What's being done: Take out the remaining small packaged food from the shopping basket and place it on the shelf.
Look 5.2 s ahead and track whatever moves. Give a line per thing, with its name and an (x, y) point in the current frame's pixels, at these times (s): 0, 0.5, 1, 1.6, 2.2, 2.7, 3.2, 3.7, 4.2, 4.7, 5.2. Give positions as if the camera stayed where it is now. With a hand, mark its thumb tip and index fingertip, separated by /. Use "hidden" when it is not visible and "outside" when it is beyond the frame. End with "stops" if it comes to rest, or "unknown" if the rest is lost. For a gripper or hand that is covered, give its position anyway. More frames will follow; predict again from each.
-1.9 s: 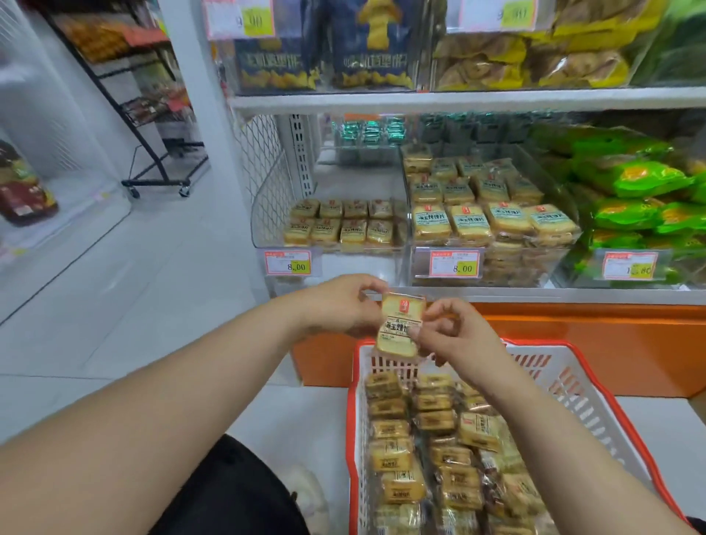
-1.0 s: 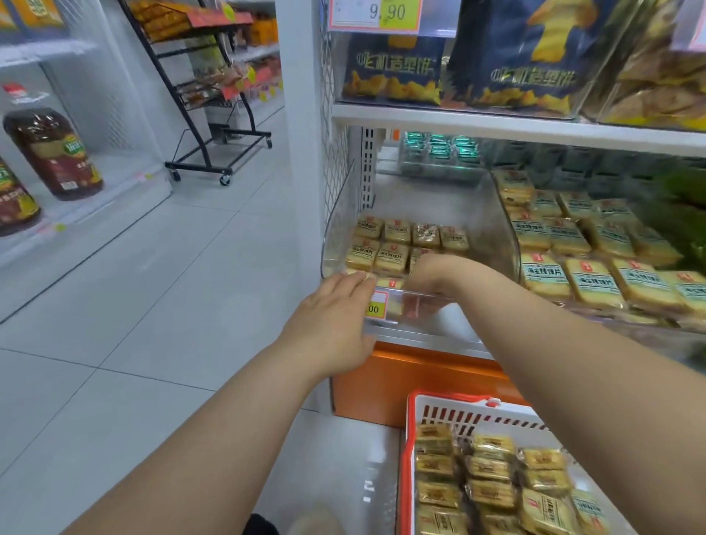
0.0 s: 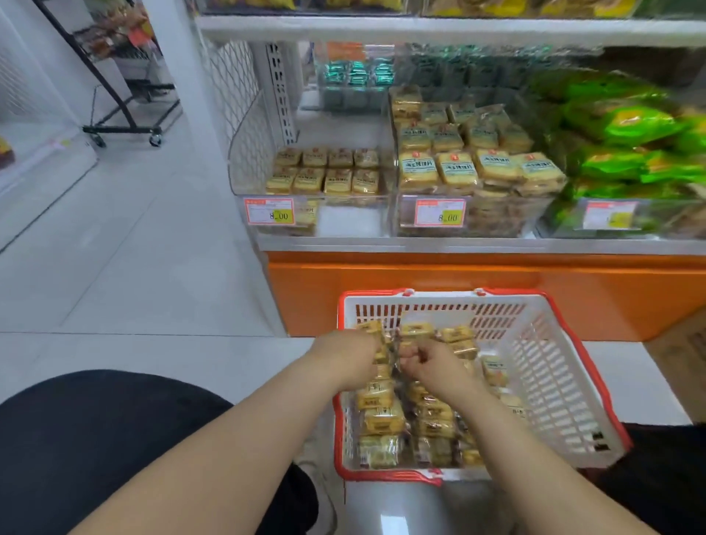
yellow-label wrapped cracker pack: (376, 395) (374, 397) (385, 322) (345, 204) (337, 212) stops
yellow-label wrapped cracker pack: (382, 418) (382, 418) (382, 418) (382, 418) (382, 418) (382, 418) (382, 418) (392, 417) (423, 362) (379, 158) (371, 191)
left hand: (372, 362)/(373, 351) (366, 378)/(367, 361) (387, 313)/(368, 299) (337, 189)/(338, 175) (319, 215)/(301, 205) (322, 216)/(317, 188) (389, 308)/(391, 295) (370, 428)/(379, 404) (414, 378)/(432, 331) (391, 180)/(386, 136) (376, 212)/(377, 179)
right hand: (402, 361)/(398, 361) (382, 409)/(390, 388) (381, 343)/(399, 305) (342, 200)/(361, 188) (348, 205)/(350, 211) (346, 193)/(346, 208) (416, 329)/(418, 327) (437, 413)/(434, 418) (417, 349)/(420, 340) (428, 171)/(417, 175) (444, 194)/(437, 196)

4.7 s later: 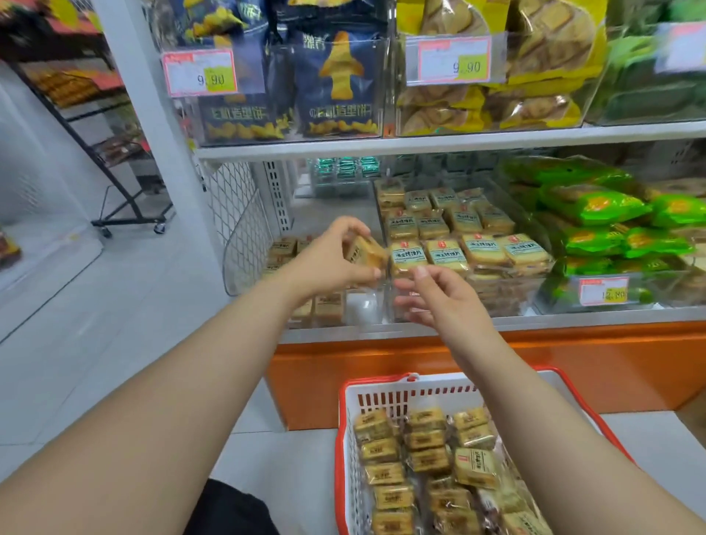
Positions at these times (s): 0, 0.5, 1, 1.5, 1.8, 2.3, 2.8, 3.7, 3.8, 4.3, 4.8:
yellow-label wrapped cracker pack: (367, 255) (364, 279) (363, 298) stops
blue-label wrapped cracker pack: (517, 458) (517, 458) (517, 458) (517, 458) (517, 458) (513, 455) (511, 440) (507, 391) (501, 349) (476, 244) (427, 190)
left hand: (381, 275)/(372, 233) (370, 300)/(369, 265) (364, 306)/(371, 289) (371, 267)/(375, 273) (482, 448)/(484, 453) (476, 474)/(480, 474) (473, 480)/(476, 477) (526, 413)/(501, 348) (511, 367)/(505, 323) (467, 231)/(447, 225) (400, 228)/(380, 212)
right hand: (416, 267)/(405, 269) (434, 284)/(428, 285) (449, 316)/(442, 319) (497, 382)/(498, 383) (539, 445)/(544, 447) (520, 467)/(516, 427) (524, 478)/(515, 453) (499, 366)/(494, 377) (507, 321)/(492, 346) (457, 269)/(477, 228) (419, 199)/(434, 187)

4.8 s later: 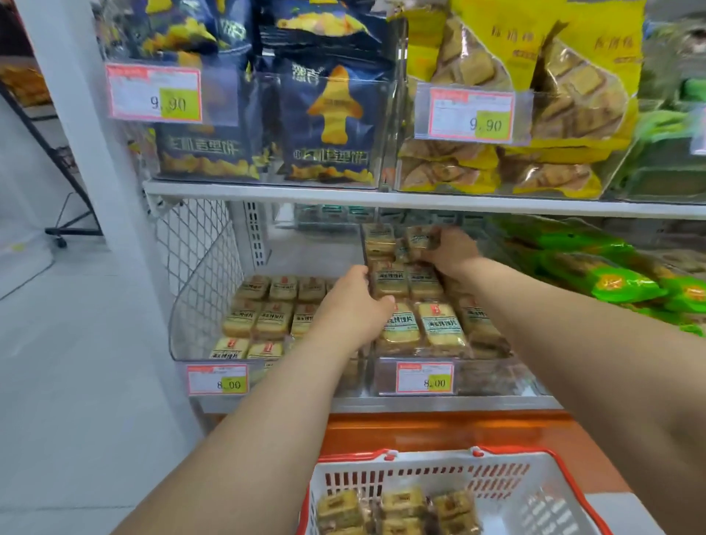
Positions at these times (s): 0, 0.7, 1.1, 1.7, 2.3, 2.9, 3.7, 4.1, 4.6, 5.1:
yellow-label wrapped cracker pack: hidden hidden hidden hidden hidden (332, 486) (302, 326) (251, 293) (249, 278) (251, 281)
left hand: (391, 291)/(369, 267) (456, 324)/(453, 292) (455, 360)/(454, 310) outside outside/(352, 527) (324, 493)/(324, 454) (269, 320)/(261, 306) (230, 352)/(231, 353) (228, 346)/(231, 346) (271, 440)/(279, 416)
right hand: (411, 251)/(428, 239) (460, 298)/(467, 294) (478, 315)/(471, 291) outside outside (367, 529)/(371, 514) (287, 363)/(305, 316) (249, 311)/(259, 282) (239, 293)/(259, 256) (299, 437)/(295, 432)

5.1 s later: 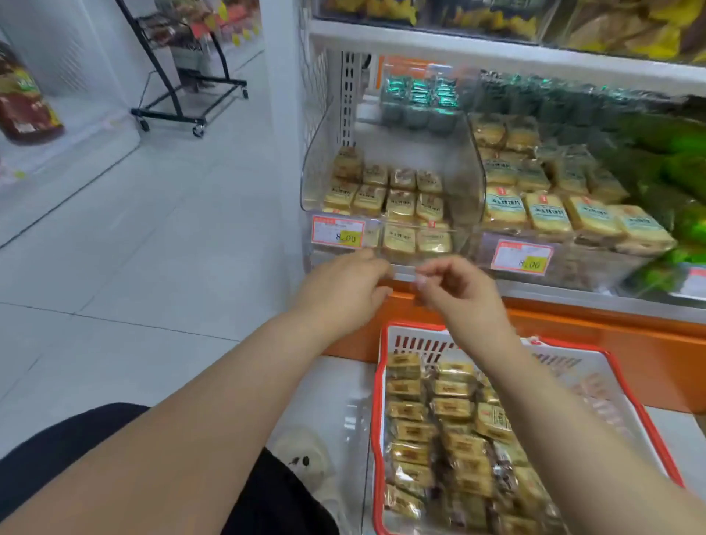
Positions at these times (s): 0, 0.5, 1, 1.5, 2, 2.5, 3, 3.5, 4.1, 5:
yellow-label wrapped cracker pack: hidden hidden (418, 439) (452, 388) (427, 343) (414, 209) (381, 178) (375, 166) stops
left hand: (389, 282)/(392, 268) (396, 453)/(394, 393) (378, 459)/(394, 412) (437, 377)/(433, 363) (420, 316)/(422, 311) (350, 248)/(359, 205) (332, 242)/(359, 196) (333, 244)/(358, 196) (360, 273)/(372, 241) (391, 488)/(401, 409)
right hand: (415, 281)/(415, 275) (430, 494)/(419, 461) (436, 453)/(434, 449) (466, 409)/(460, 395) (417, 381)/(440, 333) (401, 235)/(425, 198) (374, 190)/(388, 173) (372, 172)/(377, 151) (427, 254)/(427, 248) (422, 445)/(430, 432)

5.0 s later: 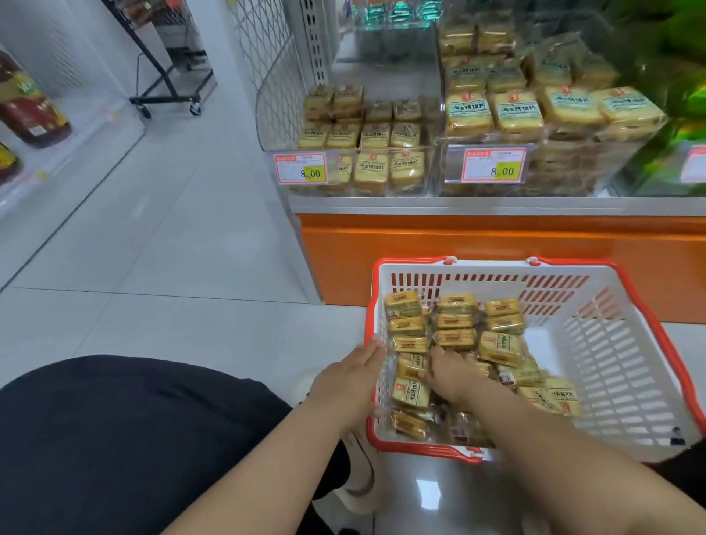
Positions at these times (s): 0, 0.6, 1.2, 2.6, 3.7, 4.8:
yellow-label wrapped cracker pack: (414, 365) (423, 346) (373, 258) (376, 100) stops
yellow-label wrapped cracker pack: (411, 392) (411, 392) (411, 392) (411, 392) (411, 392) (412, 341)
left hand: (380, 402)/(386, 334) (379, 405)/(385, 335) (379, 250)/(379, 251) (315, 162)/(324, 138) (374, 395)/(385, 319) (368, 407)/(380, 329)
right hand: (419, 370)/(429, 359) (416, 368)/(427, 350) (376, 304)/(410, 260) (376, 111)/(387, 81) (435, 367)/(437, 365) (415, 351)/(417, 347)

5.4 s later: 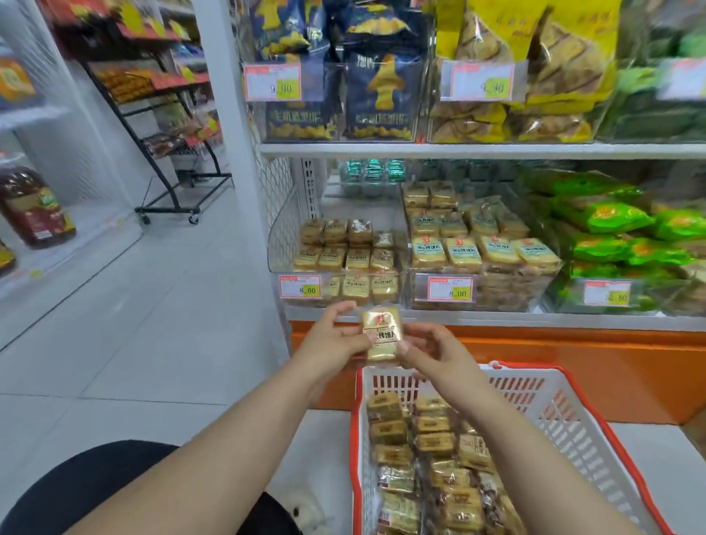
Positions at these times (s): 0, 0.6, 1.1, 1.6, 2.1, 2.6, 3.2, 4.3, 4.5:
yellow-label wrapped cracker pack: (382, 333) (365, 236) (386, 210) (386, 232) stops
yellow-label wrapped cracker pack: hidden hidden hidden hidden hidden hidden (442, 469) (412, 363) (388, 349)
left hand: (376, 337)/(360, 305) (371, 264)/(360, 227) (396, 227)/(387, 218) (391, 243)/(389, 219) (388, 241)/(387, 220) (377, 379)/(379, 358) (396, 452)/(388, 423) (407, 343)/(409, 343) (371, 352)/(384, 329)
right hand: (395, 344)/(401, 325) (384, 252)/(392, 238) (397, 258)/(397, 240) (397, 261)/(397, 240) (396, 260)/(394, 238) (414, 366)/(408, 359) (433, 480)/(441, 461) (403, 387)/(413, 352) (403, 358)/(406, 336)

